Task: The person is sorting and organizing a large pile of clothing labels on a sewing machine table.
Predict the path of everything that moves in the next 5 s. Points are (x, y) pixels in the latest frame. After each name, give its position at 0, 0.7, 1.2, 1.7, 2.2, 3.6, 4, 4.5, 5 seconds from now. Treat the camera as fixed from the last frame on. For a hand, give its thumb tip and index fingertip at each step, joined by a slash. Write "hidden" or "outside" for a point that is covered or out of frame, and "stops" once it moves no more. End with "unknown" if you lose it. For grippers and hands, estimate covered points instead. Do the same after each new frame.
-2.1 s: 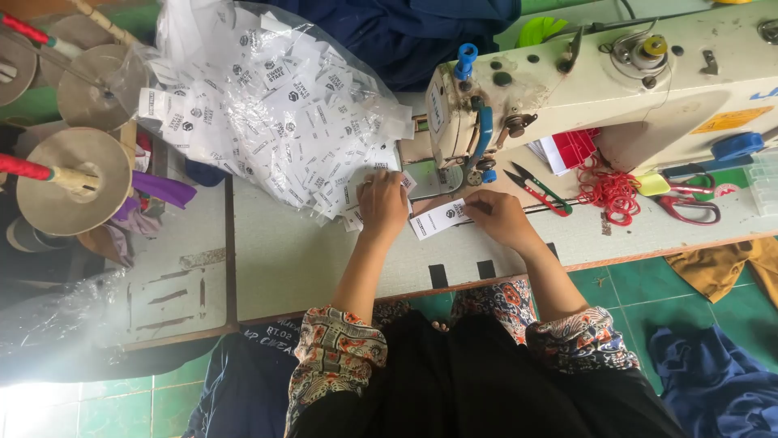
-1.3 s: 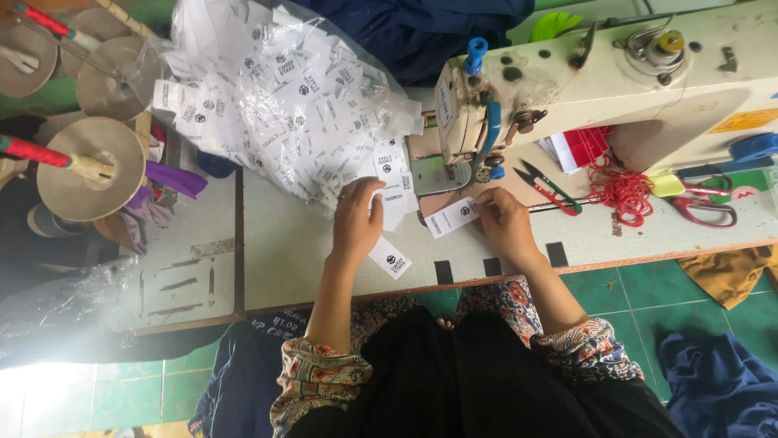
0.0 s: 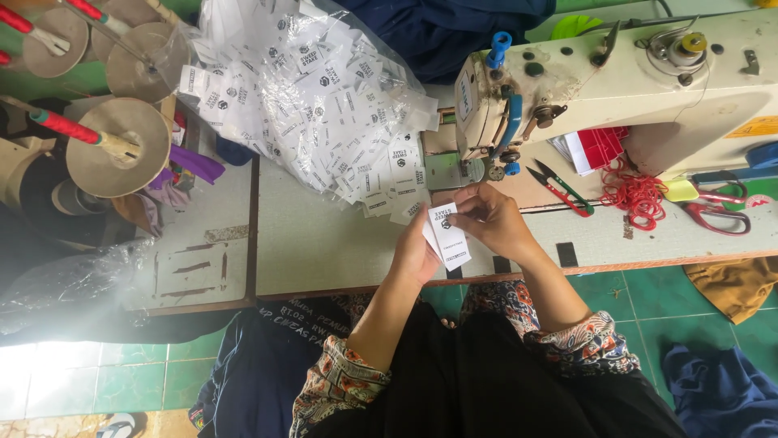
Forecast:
stack of white clothing labels: (440, 240) (438, 240) (434, 239) (398, 243) (390, 238) (396, 247) (398, 248) (388, 239) (384, 236)
white printed label: (450, 235) (436, 231) (435, 242) hidden hidden hidden hidden hidden hidden
left hand: (426, 203)/(451, 202) (421, 209)/(433, 198) (418, 216)/(428, 211) (379, 221)/(385, 203) (369, 218)/(380, 202) (372, 214)/(399, 202) (379, 213)/(397, 204) (362, 215)/(379, 200) (363, 212)/(379, 199)
right hand: (451, 223)/(455, 201) (433, 214)/(438, 186) (427, 219)/(432, 189) (405, 249)/(408, 216) (405, 168)/(417, 160) (381, 234)/(387, 208) (384, 233)/(393, 210) (414, 170)/(423, 166) (404, 162)/(415, 154)

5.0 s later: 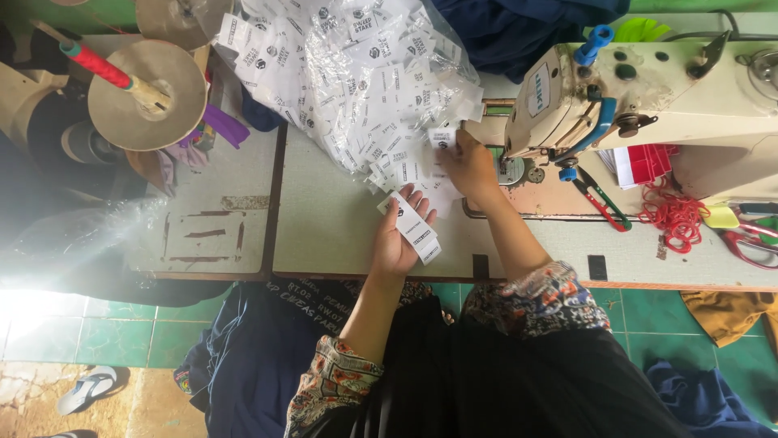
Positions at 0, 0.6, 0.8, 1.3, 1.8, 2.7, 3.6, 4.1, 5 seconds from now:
stack of white clothing labels: (411, 226) (423, 229) (425, 227) (431, 232) (426, 226) (401, 227) (422, 228) (430, 233) (436, 245)
white printed label: (442, 141) (421, 220) (427, 220) hidden hidden hidden hidden hidden hidden
white printed label: hidden hidden hidden hidden (453, 174) (449, 174) (449, 205) (460, 214) (471, 220)
left hand: (393, 198)/(410, 187) (406, 198)/(423, 184) (412, 197)/(429, 180) (411, 199)/(432, 182) (404, 197)/(423, 182) (377, 201)/(393, 186) (403, 194)/(418, 184) (421, 199)/(439, 186) (444, 213)/(466, 219)
right hand: (443, 152)/(453, 144) (416, 220)/(431, 200) (419, 221)/(436, 206) (421, 222)/(440, 210) (447, 218)/(450, 209) (459, 170)/(454, 162) (442, 203)/(448, 175) (465, 200)/(459, 191) (477, 209)/(458, 199)

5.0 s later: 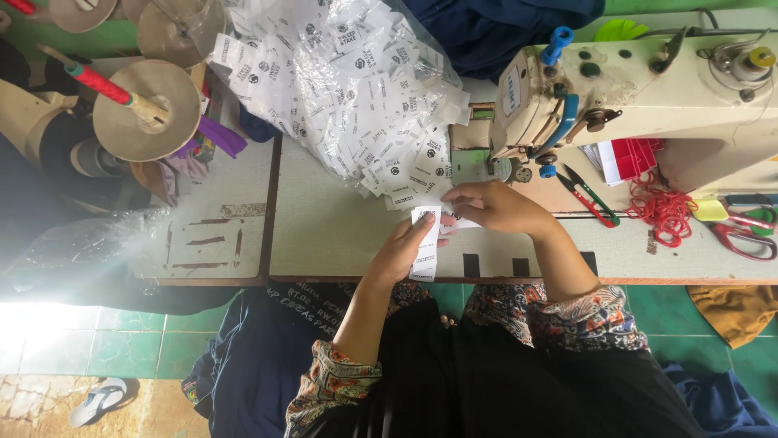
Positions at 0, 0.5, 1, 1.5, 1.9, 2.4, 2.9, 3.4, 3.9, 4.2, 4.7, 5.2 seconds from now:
stack of white clothing labels: (424, 245) (431, 233) (431, 244) (413, 234) (400, 237) (399, 235) (401, 237) (420, 243) (422, 243) (425, 251) (409, 245) (419, 241)
white printed label: (455, 218) (428, 223) hidden hidden hidden hidden hidden hidden hidden hidden hidden hidden
white printed label: hidden hidden hidden hidden hidden (432, 145) (422, 154) (405, 220) hidden hidden hidden hidden
left hand: (430, 212)/(453, 219) (409, 199)/(439, 193) (418, 204)/(432, 199) (398, 205)/(408, 198) (384, 207)/(393, 198) (385, 206)/(396, 200) (385, 205)/(396, 199) (364, 199)/(411, 184) (420, 207)/(426, 203) (432, 214)/(436, 211) (397, 211)/(414, 208) (414, 202)/(422, 200)
right hand: (461, 207)/(443, 199) (429, 213)/(437, 209) (427, 219)/(428, 213) (414, 241)/(416, 220) (447, 165)/(429, 151) (421, 151)/(446, 145) (420, 170)/(432, 168) (410, 233)/(406, 197) (421, 221)/(414, 187) (385, 223)/(392, 218) (431, 183)/(426, 156) (441, 185)/(442, 176)

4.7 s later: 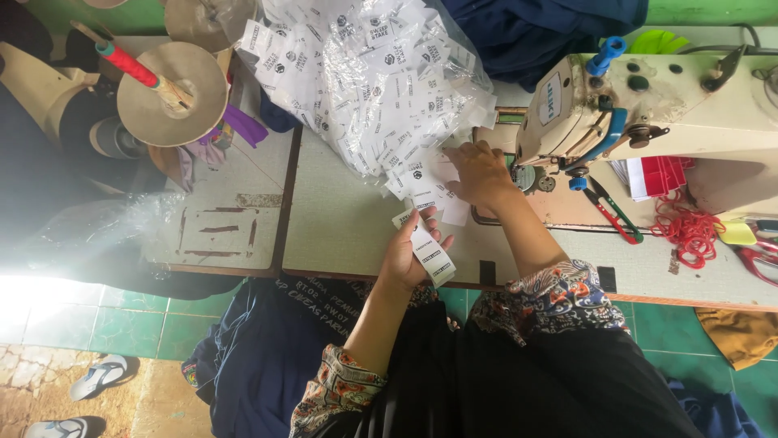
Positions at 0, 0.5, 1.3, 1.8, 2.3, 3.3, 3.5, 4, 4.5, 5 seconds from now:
stack of white clothing labels: (425, 247) (436, 243) (449, 248) (457, 258) (457, 261) (457, 266) (457, 266) (451, 259) (409, 244) (407, 242)
white printed label: hidden (456, 169) (496, 226) (456, 253) hidden hidden hidden hidden hidden hidden
left hand: (416, 212)/(433, 210) (435, 204)/(443, 202) (428, 196)/(450, 203) (417, 196)/(472, 214) (474, 229)/(476, 228) (467, 231)/(471, 232) (470, 234)/(473, 234) (461, 223)/(472, 226) (405, 213)/(420, 212) (392, 206)/(418, 208)
right hand: (452, 186)/(449, 157) (465, 189)/(466, 180) (497, 213)/(497, 188) (461, 228)/(450, 192) (454, 227)/(447, 201) (461, 227)/(446, 220) (461, 227)/(446, 222) (458, 217)/(446, 211) (424, 169)/(423, 158) (425, 171)/(424, 164)

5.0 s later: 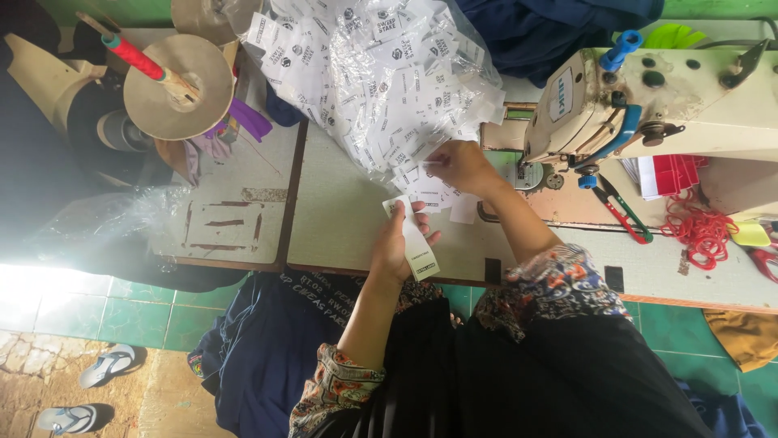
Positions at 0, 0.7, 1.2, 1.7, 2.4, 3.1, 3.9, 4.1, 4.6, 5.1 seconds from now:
stack of white clothing labels: (412, 240) (435, 250) (429, 249) (425, 245) (428, 239) (442, 256) (428, 252) (422, 248) (422, 243) (425, 237)
white printed label: (428, 164) (436, 237) hidden hidden hidden hidden hidden hidden hidden hidden
white printed label: hidden hidden hidden (472, 154) (458, 247) (443, 252) hidden hidden hidden hidden
left hand: (398, 203)/(424, 206) (394, 200)/(452, 212) (422, 206)/(449, 216) (413, 201)/(441, 208) (403, 199)/(452, 207) (426, 206)/(466, 225) (432, 216)/(453, 214) (414, 206)/(444, 209) (418, 209)/(438, 204) (395, 199)/(436, 198)
right hand: (432, 168)/(431, 162) (439, 214)/(432, 206) (473, 157)/(473, 139) (470, 168)/(478, 141) (480, 214)/(467, 220) (446, 220)/(435, 212) (470, 157)/(460, 141) (463, 167)/(454, 153) (452, 172)/(442, 171) (465, 179)/(460, 150)

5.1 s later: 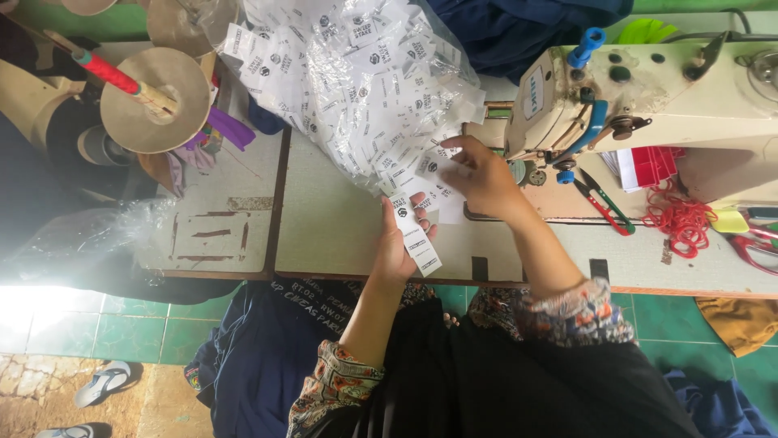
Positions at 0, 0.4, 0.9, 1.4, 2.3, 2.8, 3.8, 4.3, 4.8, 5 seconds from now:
stack of white clothing labels: (413, 235) (420, 237) (414, 241) (407, 237) (424, 240) (418, 242) (444, 260) (443, 265) (425, 256) (426, 255)
white printed label: (442, 152) (420, 231) hidden hidden hidden hidden hidden hidden hidden hidden
white printed label: hidden hidden hidden (430, 161) (435, 198) (425, 200) hidden hidden hidden hidden
white printed label: hidden hidden hidden hidden (457, 204) (474, 198) (443, 253) hidden hidden hidden
left hand: (381, 199)/(422, 196) (384, 202)/(425, 191) (396, 210)/(413, 204) (392, 206)/(409, 201) (417, 199)/(424, 202) (407, 198)/(408, 210) (429, 207)/(464, 217) (438, 214)/(459, 226) (416, 213)/(440, 220) (416, 211)/(441, 217)
right hand: (448, 175)/(442, 146) (420, 222)/(415, 216) (451, 176)/(448, 169) (432, 183)/(439, 167) (448, 203)/(441, 193) (487, 210)/(485, 200) (444, 222)/(434, 195) (447, 216)/(429, 210) (444, 163)/(440, 146) (445, 166)/(441, 138)

